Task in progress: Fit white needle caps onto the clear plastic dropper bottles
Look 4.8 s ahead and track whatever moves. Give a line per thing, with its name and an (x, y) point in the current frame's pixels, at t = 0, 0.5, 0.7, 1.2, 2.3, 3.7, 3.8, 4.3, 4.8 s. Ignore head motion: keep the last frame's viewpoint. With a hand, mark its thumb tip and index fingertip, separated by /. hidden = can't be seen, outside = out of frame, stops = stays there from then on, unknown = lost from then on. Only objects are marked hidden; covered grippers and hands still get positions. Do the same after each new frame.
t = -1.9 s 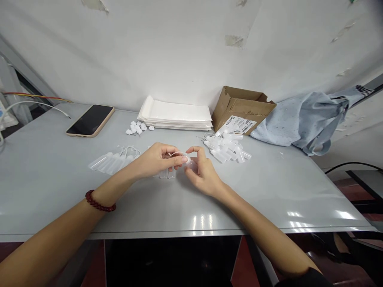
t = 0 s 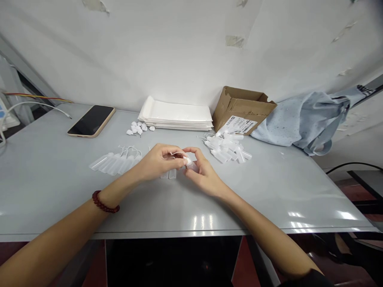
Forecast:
clear plastic dropper bottle: (192, 166) (236, 136) (233, 137) hidden hidden hidden hidden hidden hidden
clear plastic dropper bottle: (172, 173) (172, 173) (172, 173) (172, 173) (175, 167) (187, 160) stops
white needle cap: (187, 161) (234, 130) (229, 132) hidden hidden hidden hidden hidden hidden
white needle cap: hidden hidden (139, 131) (141, 133) (164, 144) (183, 153) (183, 155) (183, 158) (183, 155)
left hand: (188, 161)/(188, 163) (153, 127)/(155, 131) (136, 128)/(140, 129) (135, 138)/(145, 133) (165, 146)/(165, 143) (185, 153)/(182, 155) (185, 155)/(183, 156) (182, 155)/(185, 156) (184, 149)/(181, 150)
right hand: (184, 172)/(181, 154) (232, 135)/(235, 129) (227, 137)/(234, 131) (197, 154)/(195, 151) (169, 177)/(173, 159) (184, 165)/(183, 152) (182, 165)/(182, 153) (180, 167)/(181, 157) (182, 165)/(183, 153)

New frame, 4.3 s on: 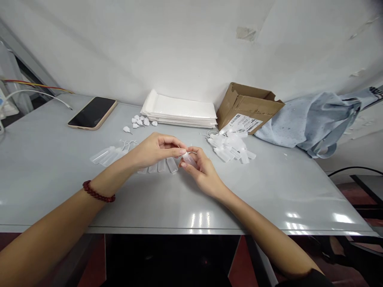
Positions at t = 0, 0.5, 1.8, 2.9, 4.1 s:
clear plastic dropper bottle: (190, 160) (190, 158) (188, 159) (188, 160) (220, 140)
white needle cap: (186, 155) (186, 151) (185, 154) (185, 155) (215, 134)
left hand: (185, 152)/(187, 152) (187, 146)/(184, 146) (187, 154)/(176, 163) (188, 154)/(183, 160) (174, 136)/(173, 138)
right hand: (183, 163)/(183, 153) (185, 162)/(186, 150) (185, 164)/(184, 152) (185, 164)/(186, 155) (212, 139)/(220, 134)

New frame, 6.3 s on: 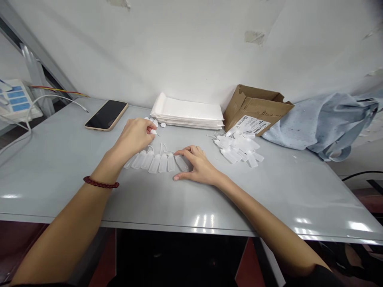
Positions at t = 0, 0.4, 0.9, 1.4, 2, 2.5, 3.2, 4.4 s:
clear plastic dropper bottle: (181, 163) (184, 163) (182, 161) (192, 155) (202, 157) (205, 159) (204, 160) (201, 164)
white needle cap: (153, 132) (156, 132) (167, 135) (185, 140) (197, 151) (201, 152) (196, 156) (195, 160)
left hand: (153, 134)/(158, 131) (157, 134)/(158, 131) (170, 139)/(168, 136) (187, 143)/(184, 145) (198, 149)/(196, 150) (201, 153)/(200, 152) (198, 157)/(198, 158) (198, 156)/(193, 161)
right hand: (173, 180)/(174, 155) (173, 178)/(175, 157) (176, 165)/(178, 160) (188, 155)/(189, 153) (193, 156)/(195, 158) (194, 156)/(199, 159) (193, 161)/(198, 152) (192, 164)/(195, 155)

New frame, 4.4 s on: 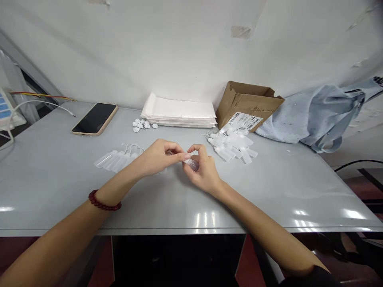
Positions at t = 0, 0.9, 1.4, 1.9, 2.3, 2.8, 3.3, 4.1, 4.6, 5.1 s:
clear plastic dropper bottle: (193, 164) (194, 164) (195, 164) (197, 161) (196, 163) (196, 163) (195, 166) (198, 158) (197, 165) (197, 163)
white needle cap: (187, 160) (188, 160) (190, 162) (191, 158) (191, 160) (191, 160) (190, 163) (194, 154) (194, 161) (193, 160)
left hand: (191, 156)/(186, 161) (191, 155)/(182, 165) (192, 156)/(184, 167) (193, 159)/(192, 161) (193, 161)/(190, 165) (192, 159)/(191, 164) (193, 161)/(191, 166) (189, 149)/(184, 153) (195, 160)/(192, 166) (193, 160)/(193, 163)
right hand: (185, 165)/(189, 155) (185, 165)/(191, 154) (186, 165)/(191, 154) (186, 162)/(194, 151) (183, 165)/(189, 151) (183, 165)/(189, 150) (184, 167)/(189, 148) (190, 159)/(196, 141) (188, 166)/(189, 148) (186, 166)/(185, 150)

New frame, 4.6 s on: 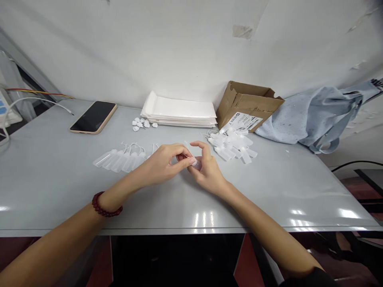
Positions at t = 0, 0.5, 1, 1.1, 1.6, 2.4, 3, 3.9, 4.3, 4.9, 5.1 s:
clear plastic dropper bottle: (197, 164) (198, 162) (195, 165) (195, 165) (196, 165) (237, 134) hidden hidden hidden hidden hidden
clear plastic dropper bottle: hidden hidden hidden hidden hidden (164, 164) (164, 164) (167, 164) (179, 157) (180, 157) (182, 154)
white needle cap: (194, 161) (193, 160) (192, 162) (192, 162) (192, 162) (234, 125) hidden hidden hidden hidden hidden
white needle cap: (136, 128) (136, 128) (136, 128) (136, 128) (136, 128) (136, 128) (141, 132) (149, 130) (154, 128) (175, 138) (174, 137)
left hand: (195, 160)/(192, 165) (194, 159)/(194, 163) (194, 163)/(193, 165) (194, 163)/(194, 165) (193, 165)/(195, 166) (134, 126)/(136, 124) (133, 140)/(143, 132) (144, 142)/(147, 145) (158, 135)/(161, 131) (179, 137)/(179, 133) (178, 137)/(178, 132)
right hand: (188, 166)/(189, 147) (186, 166)/(185, 150) (190, 167)/(186, 148) (190, 167)/(185, 149) (186, 170)/(182, 153) (231, 132)/(235, 121) (214, 139)/(218, 127) (160, 175)/(163, 156) (175, 167)/(172, 144) (174, 167)/(174, 146) (176, 165)/(179, 141)

